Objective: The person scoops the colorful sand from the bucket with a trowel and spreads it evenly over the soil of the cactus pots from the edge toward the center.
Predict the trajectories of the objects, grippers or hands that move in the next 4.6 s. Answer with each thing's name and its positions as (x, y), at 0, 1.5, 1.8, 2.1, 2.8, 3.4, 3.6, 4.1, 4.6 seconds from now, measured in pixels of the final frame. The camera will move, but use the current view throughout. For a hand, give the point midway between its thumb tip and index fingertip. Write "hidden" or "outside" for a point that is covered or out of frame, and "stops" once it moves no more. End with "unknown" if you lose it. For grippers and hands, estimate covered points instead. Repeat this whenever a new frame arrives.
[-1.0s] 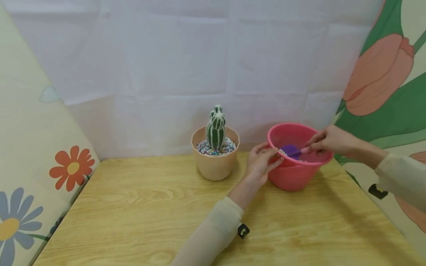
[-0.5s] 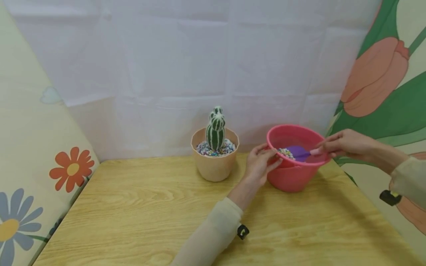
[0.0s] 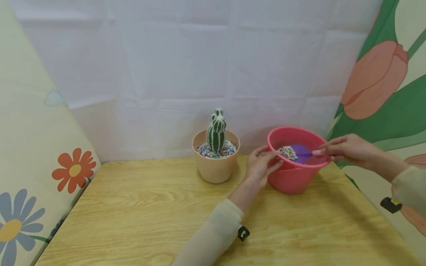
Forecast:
purple trowel with pink handle: (304, 154) (292, 153) (293, 153) (302, 156) (302, 156) (305, 151) (307, 150) (306, 147) (300, 143)
left hand: (259, 148) (259, 149) (259, 148) (259, 148) (258, 148) (258, 148) (258, 148) (258, 152) (245, 158)
right hand: (301, 150) (285, 150) (288, 150) (299, 151) (302, 153) (306, 150) (308, 149) (305, 146) (300, 144)

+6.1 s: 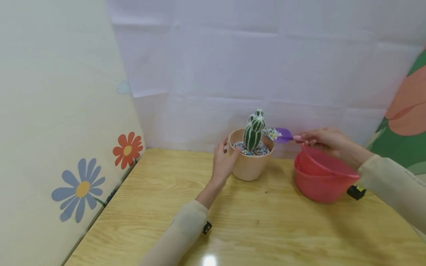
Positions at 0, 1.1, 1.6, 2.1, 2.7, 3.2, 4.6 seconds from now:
purple trowel with pink handle: hidden (283, 135) (283, 132) (293, 129) (323, 133) (340, 147) (329, 160)

